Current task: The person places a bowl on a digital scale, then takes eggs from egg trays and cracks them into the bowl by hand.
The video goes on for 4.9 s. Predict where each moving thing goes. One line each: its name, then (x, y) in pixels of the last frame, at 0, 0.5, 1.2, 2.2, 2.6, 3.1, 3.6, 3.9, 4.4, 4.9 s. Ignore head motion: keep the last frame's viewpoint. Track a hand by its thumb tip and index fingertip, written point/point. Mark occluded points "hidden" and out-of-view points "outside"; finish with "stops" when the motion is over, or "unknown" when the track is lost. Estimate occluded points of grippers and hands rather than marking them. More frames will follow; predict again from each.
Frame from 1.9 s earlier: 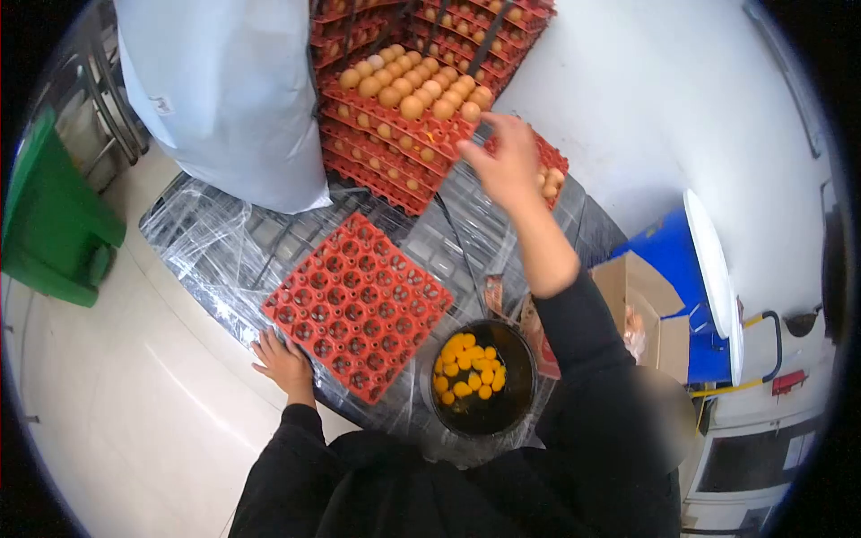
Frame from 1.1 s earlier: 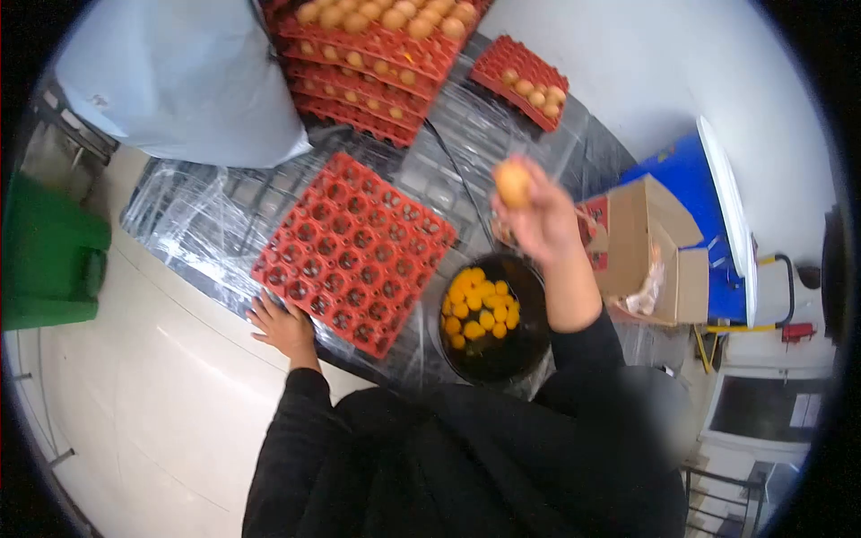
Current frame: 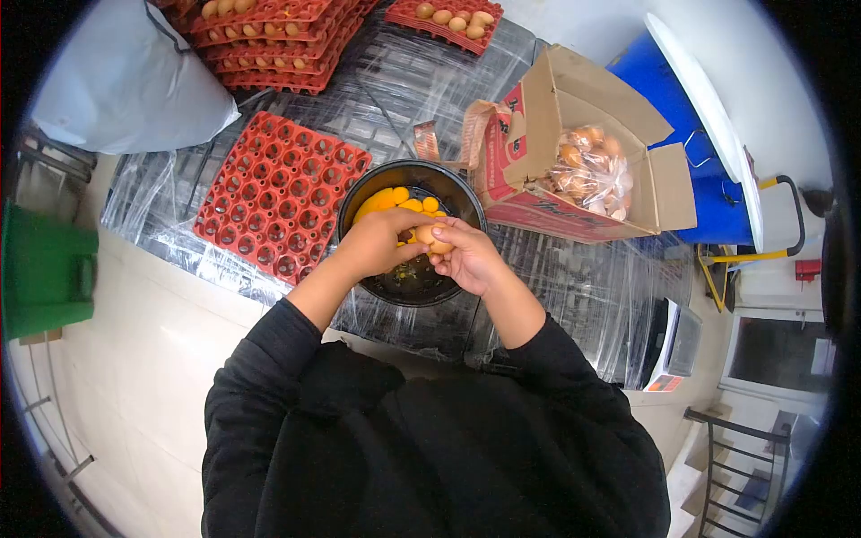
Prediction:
brown egg: (433, 237) (413, 246) (436, 199) hidden hidden hidden hidden hidden hidden hidden
brown egg: outside outside outside outside outside (480, 250) (460, 255) (438, 240) (430, 238) (420, 236)
left hand: (425, 255)/(434, 222) (405, 256)/(418, 232) (378, 216)/(371, 180) (220, 249)/(196, 253) unknown
right hand: (439, 226)/(429, 224) (420, 233)/(412, 232) (437, 193)/(442, 186) outside outside (471, 259)/(475, 229) (459, 256)/(453, 239) (448, 228)/(438, 224) (439, 227)/(426, 227) (426, 229)/(420, 224)

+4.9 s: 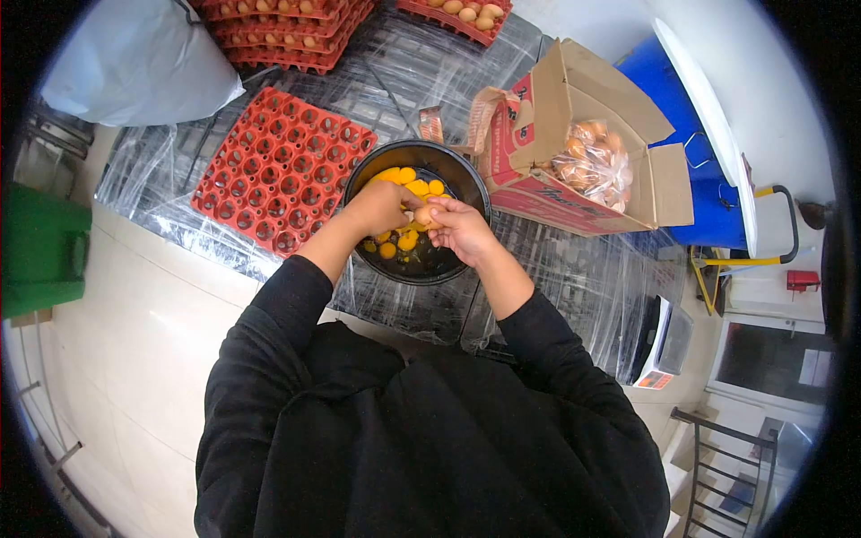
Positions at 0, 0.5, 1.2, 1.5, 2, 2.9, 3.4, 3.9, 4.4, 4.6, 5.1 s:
brown egg: (425, 215) (431, 208) (515, 167) hidden hidden hidden hidden hidden hidden hidden hidden
brown egg: outside outside outside outside outside (485, 214) (494, 234) (451, 211) (436, 209) (430, 209) (422, 197)
left hand: (408, 221)/(421, 203) (379, 187)/(387, 169) (418, 184)/(422, 145) (192, 193)/(175, 197) (211, 224)/(187, 233) (208, 222)/(182, 238) (395, 167)/(382, 125) (443, 224)/(460, 197) (427, 220)/(442, 194) (421, 219)/(436, 194) (405, 212)/(422, 188)
right hand: (432, 208)/(425, 204) (425, 218)/(429, 198) (535, 160)/(533, 148) (613, 104)/(620, 101) outside (471, 221)/(477, 191) (488, 238)/(490, 215) (464, 198)/(448, 200) (445, 193)/(432, 197) (438, 195)/(424, 196) (405, 200)/(406, 195)

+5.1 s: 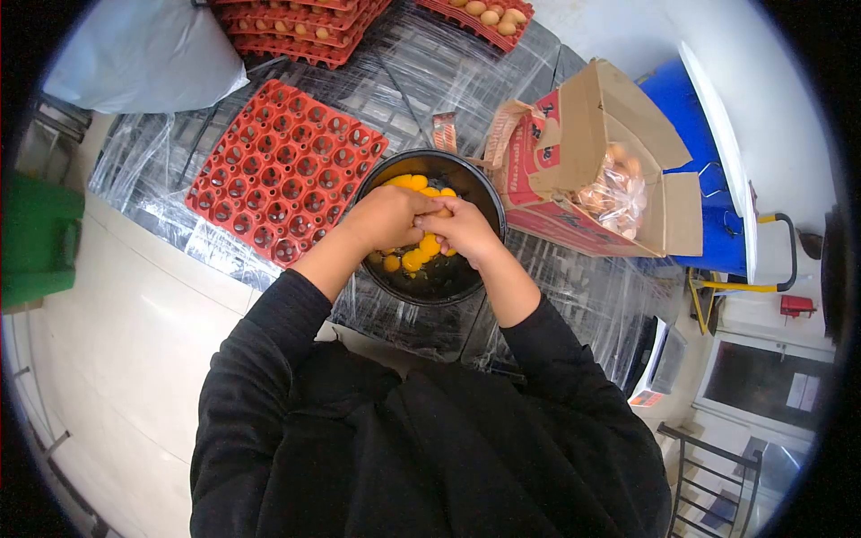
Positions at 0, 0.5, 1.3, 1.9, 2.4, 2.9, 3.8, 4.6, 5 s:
brown egg: (437, 215) (667, 154) hidden hidden hidden hidden hidden hidden hidden
brown egg: hidden hidden outside outside (444, 78) (506, 256) (445, 236) (432, 207) (510, 167)
left hand: (419, 231)/(438, 206) (204, 187)/(188, 182) (218, 218)/(196, 215) (213, 224)/(194, 213) (222, 214)/(192, 211) (201, 219)/(182, 227) (452, 254)/(464, 232) (420, 229)/(439, 209) (395, 169)/(392, 143)
right hand: (419, 219)/(420, 212) (666, 142)/(674, 137) outside outside (422, 39)/(421, 35) (498, 265)/(502, 238) (465, 232)/(453, 231) (426, 220)/(426, 214) (509, 168)/(500, 155)

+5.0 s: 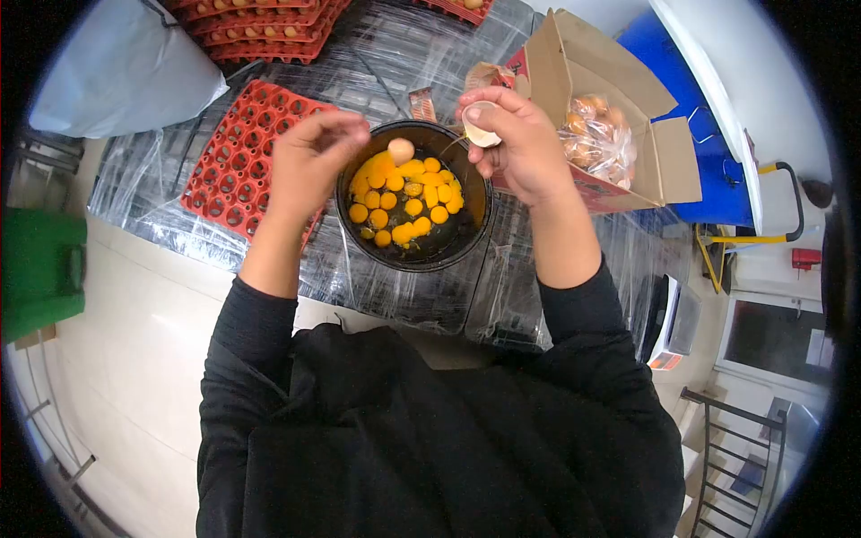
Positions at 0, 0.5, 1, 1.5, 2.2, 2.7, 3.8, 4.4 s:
brown egg: (482, 124) (547, 109) (601, 102) stops
brown eggshell half: (400, 151) (400, 151) (390, 164) (397, 169) (405, 175) (423, 165) hidden hidden
left hand: (358, 134)/(353, 111) (266, 123)/(258, 112) (209, 192)/(188, 191) (201, 208)/(184, 211) (200, 209)/(183, 213) (203, 210)/(186, 212) (197, 223)/(180, 226) (198, 231)/(177, 245)
right hand: (465, 112)/(457, 103) (638, 87)/(647, 76) (400, 170)/(401, 165) (399, 167)/(400, 163) (410, 183)/(417, 175) (438, 154)/(433, 162) (564, 148)/(575, 153) outside

